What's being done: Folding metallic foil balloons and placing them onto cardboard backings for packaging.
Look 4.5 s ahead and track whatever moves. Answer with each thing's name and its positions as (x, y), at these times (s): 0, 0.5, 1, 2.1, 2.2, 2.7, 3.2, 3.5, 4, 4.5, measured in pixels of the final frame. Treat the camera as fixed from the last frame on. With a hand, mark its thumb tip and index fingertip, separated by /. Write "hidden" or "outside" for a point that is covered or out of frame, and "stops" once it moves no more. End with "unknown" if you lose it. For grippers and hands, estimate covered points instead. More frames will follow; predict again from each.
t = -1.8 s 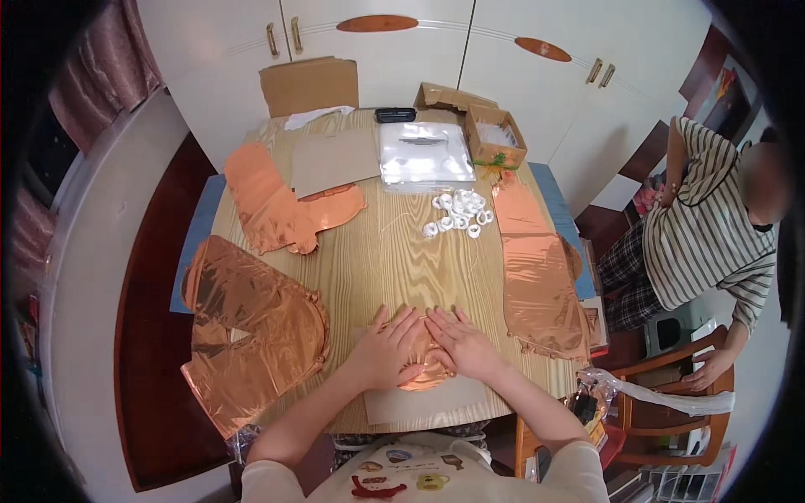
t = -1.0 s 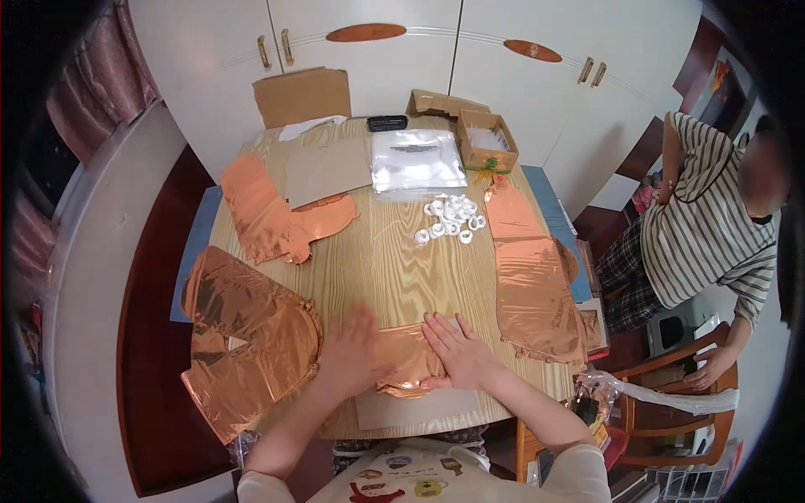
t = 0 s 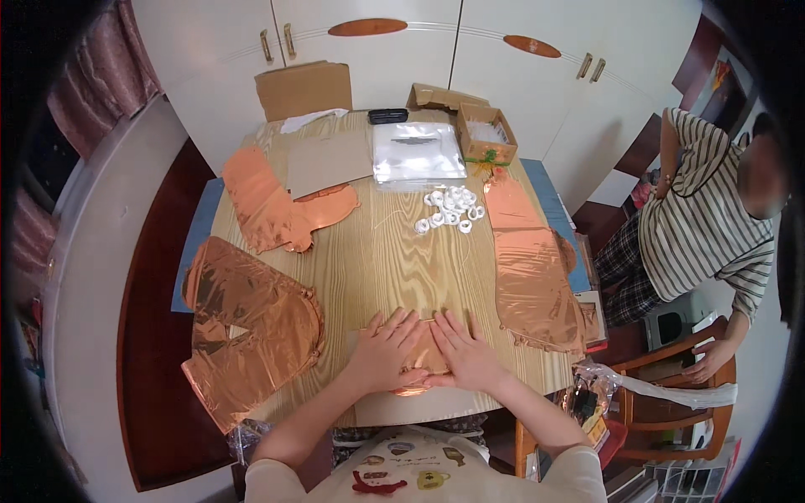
folded copper foil balloon: (415, 355) (413, 357) (409, 362) (407, 365) (407, 363) (403, 364) (401, 383) (401, 393) (352, 365) (377, 381)
cardboard backing sheet: (416, 397) (412, 389) (489, 422) (500, 295) (500, 295) (500, 295) (500, 295) (500, 295) (457, 334) (398, 368)
left hand: (424, 372)/(422, 324) (423, 375)/(427, 334) (423, 375)/(428, 332) (427, 378)/(413, 320) (423, 377)/(409, 320) (381, 343)/(371, 299) (408, 416)/(403, 380) (396, 421)/(401, 394) (350, 402)/(351, 394) (357, 394)/(372, 384)
right hand: (426, 381)/(435, 323) (420, 421)/(412, 408) (531, 438)/(537, 435) (415, 346)/(421, 311) (413, 346)/(420, 311) (405, 356)/(409, 316) (407, 375)/(410, 337) (427, 391)/(425, 351) (427, 391)/(438, 355) (444, 389)/(447, 364)

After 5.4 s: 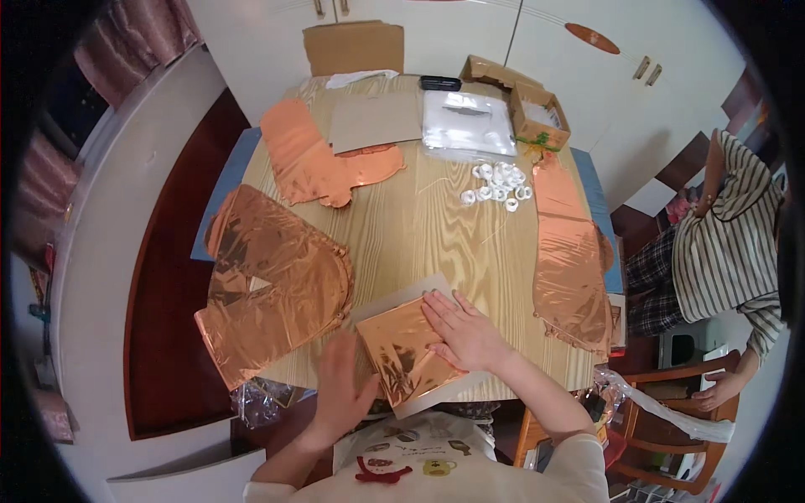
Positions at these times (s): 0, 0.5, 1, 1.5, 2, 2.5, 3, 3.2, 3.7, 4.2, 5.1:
folded copper foil balloon: (411, 351) (414, 351) (413, 350) (445, 349) (446, 347) (448, 347) (448, 347) (446, 346) stops
cardboard backing sheet: (418, 345) (417, 344) (416, 345) (449, 340) stops
left hand: (379, 374)/(355, 336) (410, 396)/(393, 323) (398, 402)/(392, 323) (455, 394)/(419, 343) (384, 340)/(407, 322) (380, 350)/(402, 340) (383, 341)/(405, 326) (381, 342)/(405, 330) (411, 357)/(416, 323) (402, 377)/(423, 305) (400, 400)/(388, 356)
right hand: (431, 346)/(428, 305) (445, 377)/(428, 304) (465, 380)/(426, 306) (431, 345)/(435, 306) (433, 344)/(437, 305) (426, 348)/(431, 305) (424, 347)/(431, 304) (422, 346)/(430, 302) (419, 352)/(428, 304) (430, 381)/(452, 315) (459, 405)/(483, 326)

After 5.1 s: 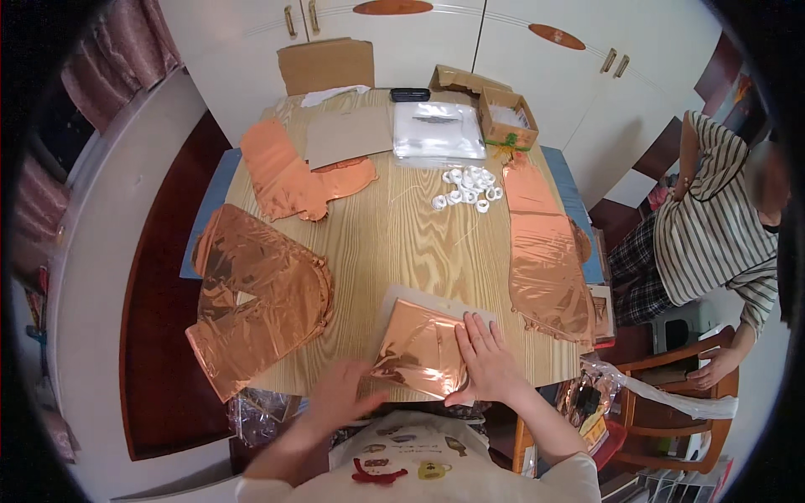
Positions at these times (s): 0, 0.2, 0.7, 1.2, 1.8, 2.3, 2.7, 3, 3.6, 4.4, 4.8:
folded copper foil balloon: (421, 350) (388, 367) (381, 372) (371, 357) (369, 354) (349, 365) (352, 377) (382, 383) (382, 380) (402, 376) (407, 374)
cardboard backing sheet: (426, 345) (395, 360) (385, 366) (373, 348) (371, 347) (350, 359) (354, 373) (383, 378) (384, 376) (403, 373) (407, 371)
clear plastic bag with printed warning: hidden hidden hidden (433, 135) (440, 112) (442, 278) (434, 290) (412, 310) (401, 330) (404, 359) (407, 359)
left hand: (386, 404)/(370, 362) (386, 411)/(395, 410) (381, 411)/(385, 418) (366, 395)/(371, 399) (367, 390)/(367, 389) (347, 403)/(361, 404) (352, 411)/(362, 411) (382, 420)/(391, 424) (379, 413)/(391, 416) (393, 418)/(403, 415) (400, 417)/(408, 416)
right hand: (444, 405)/(461, 326) (415, 418)/(426, 342) (447, 240)/(448, 203) (432, 150)/(436, 136) (450, 101)/(453, 101) (434, 315)/(425, 298) (418, 319)/(415, 307) (397, 333)/(394, 326) (405, 359)/(393, 341) (406, 400)/(391, 381) (409, 404)/(394, 386)

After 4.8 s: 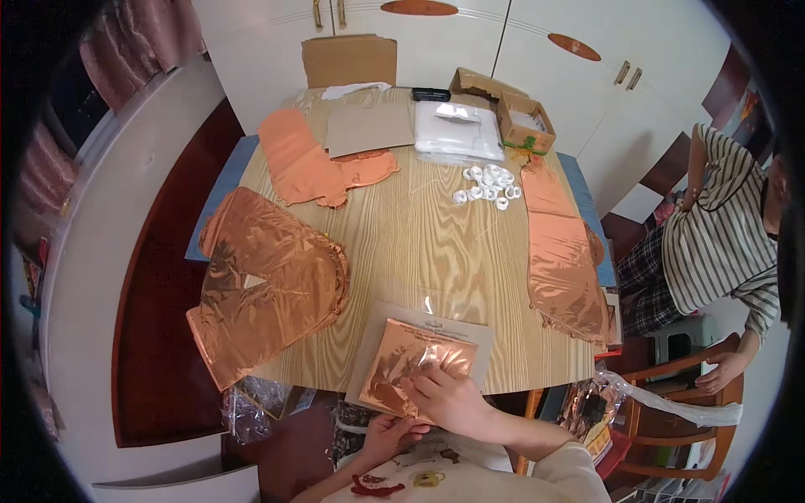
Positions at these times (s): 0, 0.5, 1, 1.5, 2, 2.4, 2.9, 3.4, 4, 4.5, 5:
folded copper foil balloon: (419, 371) (422, 363) (424, 356) (425, 354) (427, 352) (427, 341) (426, 333) (425, 332) (429, 320) stops
cardboard backing sheet: (420, 367) (424, 360) (425, 352) (426, 351) (426, 348) (426, 338) (425, 331) (424, 331) (428, 322) (423, 327) (427, 330)
clear plastic bag with printed warning: (424, 352) (425, 350) (425, 347) (426, 348) (426, 347) (426, 337) (425, 330) (424, 330) (429, 318) stops
white ribbon coil: hidden hidden hidden hidden hidden hidden hidden hidden hidden (498, 195) (500, 241)
white ribbon coil: hidden hidden hidden hidden hidden hidden hidden hidden hidden (504, 202) (497, 303)
left hand: (409, 416)/(418, 415) (412, 410)/(416, 409) (414, 411)/(416, 412) (414, 414)/(418, 414) (394, 418)/(394, 400) (376, 386)/(383, 367) (384, 378)/(392, 359) (383, 377)/(394, 358) (384, 351)/(392, 330) stops
right hand: (423, 400)/(409, 379) (425, 419)/(416, 391) (428, 408)/(421, 382) (429, 407)/(421, 377) (443, 400)/(441, 374) (450, 390)/(441, 367) (461, 379)/(446, 361) (462, 377)/(445, 359) (489, 254)/(484, 245) (493, 193)/(494, 187) (505, 250)/(505, 241)

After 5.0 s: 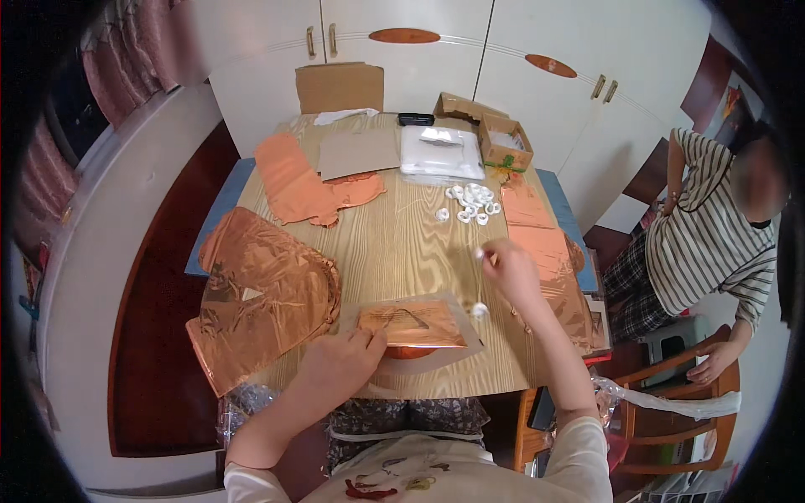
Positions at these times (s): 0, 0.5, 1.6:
white ribbon coil: (479, 311) (464, 258) (464, 258)
right hand: (483, 260)/(484, 253) (496, 250)/(496, 242) (421, 388)/(414, 368)

